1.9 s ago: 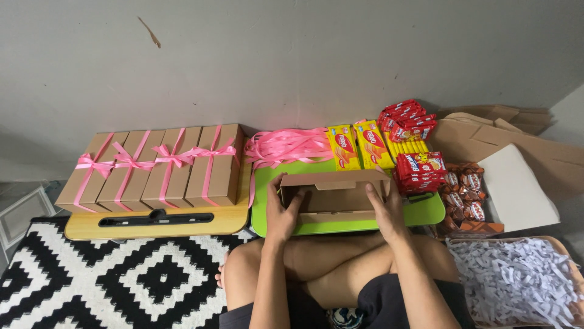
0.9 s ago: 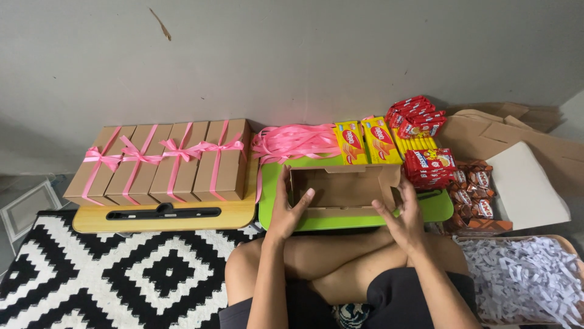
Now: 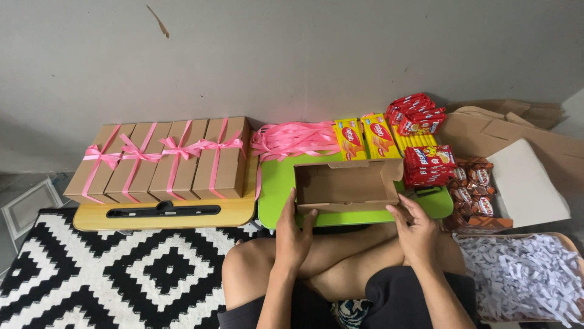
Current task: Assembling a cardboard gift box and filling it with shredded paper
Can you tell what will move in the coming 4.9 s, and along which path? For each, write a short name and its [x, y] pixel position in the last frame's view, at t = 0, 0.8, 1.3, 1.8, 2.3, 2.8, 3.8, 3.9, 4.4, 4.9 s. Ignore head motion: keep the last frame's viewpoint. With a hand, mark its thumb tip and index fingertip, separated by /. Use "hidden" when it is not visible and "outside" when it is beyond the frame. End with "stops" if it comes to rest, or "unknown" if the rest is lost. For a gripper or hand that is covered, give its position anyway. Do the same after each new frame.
left hand: [317, 213]/[292, 187] [306, 215]/[296, 204] [306, 216]/[295, 206] [306, 216]/[297, 208] [307, 217]/[298, 210] [304, 217]/[297, 208] [503, 275]/[509, 255] [498, 275]/[509, 253] [493, 267]/[508, 254] [521, 280]/[529, 255]
right hand: [388, 209]/[398, 195] [396, 210]/[403, 196] [395, 211]/[403, 197] [398, 210]/[404, 198] [400, 209]/[406, 198] [400, 209]/[410, 197] [516, 273]/[543, 257] [507, 279]/[532, 252] [550, 242]/[580, 244] [512, 259]/[531, 259]

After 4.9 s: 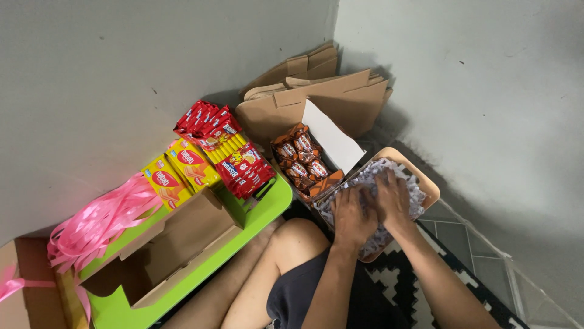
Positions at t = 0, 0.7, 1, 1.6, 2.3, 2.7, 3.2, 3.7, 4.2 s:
handful of white shredded paper: hidden [383, 186] [386, 185] [387, 188] [397, 187] [419, 175] [451, 166] [449, 171] [444, 175]
left hand: [371, 211]/[366, 187] [374, 212]/[368, 188] [376, 221]/[367, 180] [375, 214]/[369, 204] [379, 217]/[373, 205] [371, 216]/[369, 200] [364, 221]/[367, 199] [377, 223]/[364, 190] [389, 239]/[380, 231]
right hand: [364, 191]/[376, 181] [362, 185]/[376, 184] [367, 184]/[373, 191] [364, 184]/[379, 196] [411, 159]/[410, 167] [440, 147]/[440, 159] [476, 141]/[485, 152] [476, 151]/[484, 161] [471, 155]/[476, 164]

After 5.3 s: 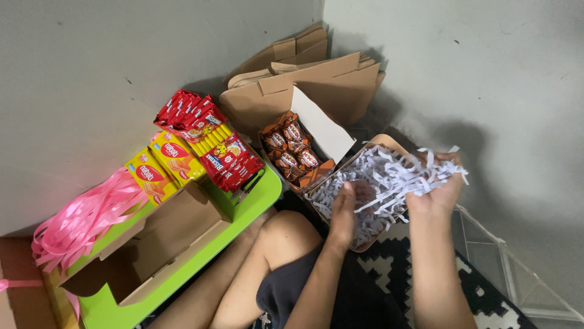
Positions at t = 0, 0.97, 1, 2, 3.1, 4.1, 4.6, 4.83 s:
handful of white shredded paper: [420, 177] [367, 194] [367, 194] [249, 235] [165, 239] [139, 255] stops
left hand: [343, 183]/[366, 184] [352, 186]/[358, 179] [355, 186]/[359, 180] [220, 221]/[253, 217] [144, 254]/[139, 238] [104, 288]/[82, 283] [128, 303]/[100, 298] [98, 291]/[99, 288]
right hand: [445, 154]/[442, 159] [368, 184]/[368, 196] [367, 184]/[368, 196] [230, 227]/[230, 237] [186, 234]/[161, 226] [175, 235]/[171, 233] [179, 255]/[182, 257] [182, 250]/[184, 250]

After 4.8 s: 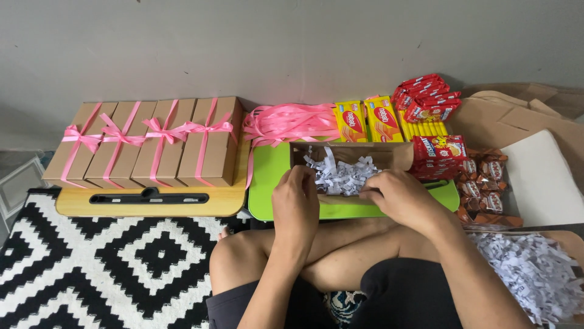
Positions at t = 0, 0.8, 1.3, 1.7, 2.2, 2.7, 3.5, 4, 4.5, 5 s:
handful of white shredded paper: [341, 175] [344, 177] [350, 182] [349, 182] [352, 180] [354, 179] [356, 178] [369, 181] stops
left hand: [310, 180]/[313, 179] [318, 183]/[324, 173] [331, 182]/[328, 182] [329, 182]/[323, 176] [347, 197]/[347, 169] [330, 182]/[327, 169] [314, 183]/[324, 189] [405, 180]/[401, 171] [521, 307]/[516, 264] [520, 277]/[525, 258]
right hand: [369, 196]/[365, 197] [376, 184]/[371, 183] [378, 183]/[369, 174] [371, 185]/[368, 184] [375, 190]/[372, 180] [392, 188]/[383, 183] [411, 184]/[406, 182] [547, 264]/[552, 269] [575, 289]/outside [531, 268]/[538, 250]

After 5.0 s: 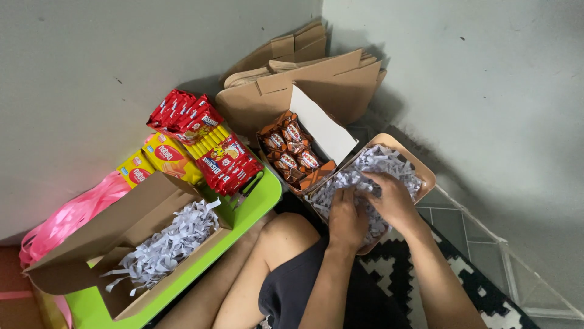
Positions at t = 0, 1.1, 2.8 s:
left hand: [361, 203]/[356, 186] [365, 206]/[365, 193] [375, 206]/[374, 191]
right hand: [364, 190]/[361, 173] [382, 159]/[387, 172] unknown

